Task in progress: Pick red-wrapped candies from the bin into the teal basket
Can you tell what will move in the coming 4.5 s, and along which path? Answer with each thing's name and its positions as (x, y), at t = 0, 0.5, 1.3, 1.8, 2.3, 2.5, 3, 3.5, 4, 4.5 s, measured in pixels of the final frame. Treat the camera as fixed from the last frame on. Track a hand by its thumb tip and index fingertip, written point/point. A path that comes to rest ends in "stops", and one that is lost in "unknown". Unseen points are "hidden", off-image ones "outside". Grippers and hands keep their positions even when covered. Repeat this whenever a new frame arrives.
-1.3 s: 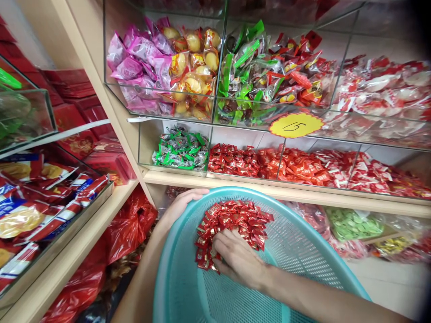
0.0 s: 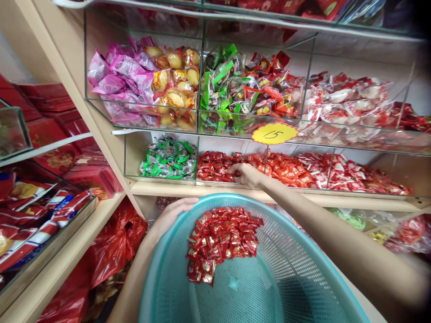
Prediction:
red-wrapped candy: (235, 174) (237, 174) (207, 252) hidden hidden hidden hidden hidden hidden hidden
red-wrapped candy: hidden hidden hidden hidden hidden (238, 160) (233, 173) (213, 244) (207, 248) (206, 244)
right hand: (235, 180)/(229, 177) (235, 181)/(232, 175) (209, 254)/(212, 258) (212, 223)/(217, 222) (246, 168)/(237, 155) (245, 169)/(236, 158) (234, 178)/(226, 166) (217, 245)/(214, 246) (209, 244)/(212, 249) (205, 245)/(209, 248)

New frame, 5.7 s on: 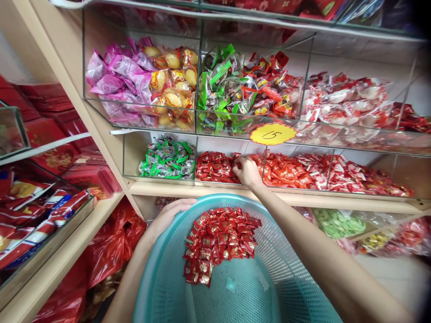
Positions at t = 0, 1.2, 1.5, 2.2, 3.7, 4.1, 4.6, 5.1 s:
teal plastic mesh basket: (238, 273) (237, 272) (237, 272) (237, 273) (235, 259) (234, 257) (239, 267) (241, 271)
red-wrapped candy: (237, 166) (218, 228) (214, 231) (208, 240) hidden hidden hidden hidden
red-wrapped candy: hidden hidden hidden hidden hidden hidden (231, 164) (240, 216)
right hand: (237, 167)/(234, 163) (222, 231)/(214, 227) (217, 234)/(210, 231) (209, 243)/(202, 242) (234, 168)/(226, 166) (229, 173)/(228, 169) (235, 173)/(230, 167) (241, 219)/(232, 215)

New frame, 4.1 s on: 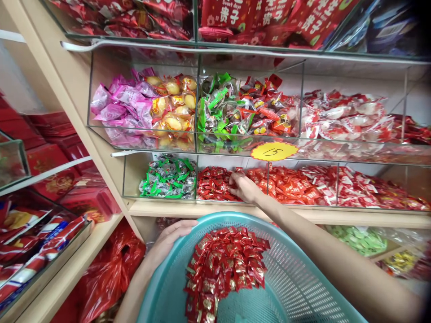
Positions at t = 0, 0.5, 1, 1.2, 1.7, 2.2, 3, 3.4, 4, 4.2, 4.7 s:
teal plastic mesh basket: (243, 293) (249, 305) (252, 311) (251, 312) (250, 309) (250, 303) (250, 307) (252, 315) (248, 317) stops
red-wrapped candy: hidden (233, 180) (247, 240) (237, 250) (228, 253) (230, 243) hidden hidden hidden hidden hidden
red-wrapped candy: hidden hidden hidden hidden hidden hidden (239, 182) (231, 219) (219, 247) (216, 252) (217, 255)
right hand: (232, 189)/(230, 185) (238, 189)/(233, 183) (248, 244)/(237, 239) (242, 255)/(231, 250) (234, 257)/(229, 256) (234, 248)/(229, 248) (238, 185)/(236, 180) (233, 226)/(228, 220) (224, 255)/(215, 247) (224, 256)/(211, 248) (224, 256)/(216, 250)

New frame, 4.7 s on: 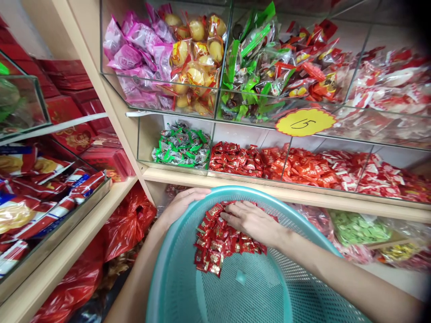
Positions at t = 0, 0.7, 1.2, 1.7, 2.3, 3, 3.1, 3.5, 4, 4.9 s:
red-wrapped candy: hidden hidden hidden (251, 157) (242, 192) (246, 210) (247, 211) (243, 211) (248, 211) hidden
right hand: (230, 222)/(223, 216) (244, 160)/(242, 161) (248, 164)/(251, 159) (247, 162)/(248, 155) (248, 198)/(240, 193) (250, 212)/(243, 211) (250, 215)/(244, 215) (247, 216)/(241, 216) (250, 213)/(250, 216) (244, 165)/(240, 164)

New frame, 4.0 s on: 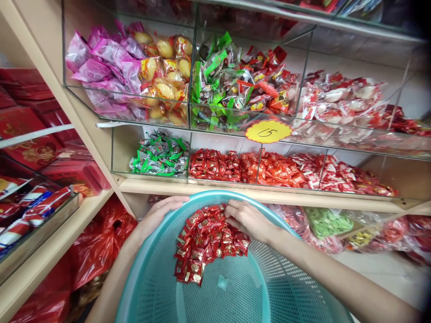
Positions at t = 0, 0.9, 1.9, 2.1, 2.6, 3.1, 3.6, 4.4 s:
red-wrapped candy: hidden (223, 167) (222, 212) (225, 206) (258, 249) (252, 254) (251, 253) (256, 256)
right hand: (229, 218)/(229, 222) (223, 172)/(220, 171) (219, 216)/(214, 216) (228, 210)/(222, 205) (261, 255)/(259, 251) (255, 261)/(251, 257) (252, 254)/(253, 258) (239, 177)/(234, 175)

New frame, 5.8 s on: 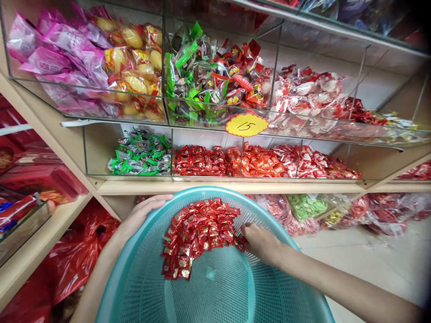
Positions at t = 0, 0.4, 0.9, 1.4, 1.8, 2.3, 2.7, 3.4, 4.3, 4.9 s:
red-wrapped candy: hidden hidden hidden hidden hidden (219, 164) (238, 190) (240, 229) hidden hidden
right hand: (246, 240)/(243, 241) (242, 240)/(242, 239) (241, 238)/(237, 236) (229, 173)/(228, 176) (212, 169)/(215, 165) (216, 167)/(219, 164) (242, 196)/(240, 195) (247, 232)/(241, 232) (237, 205)/(241, 207) unknown

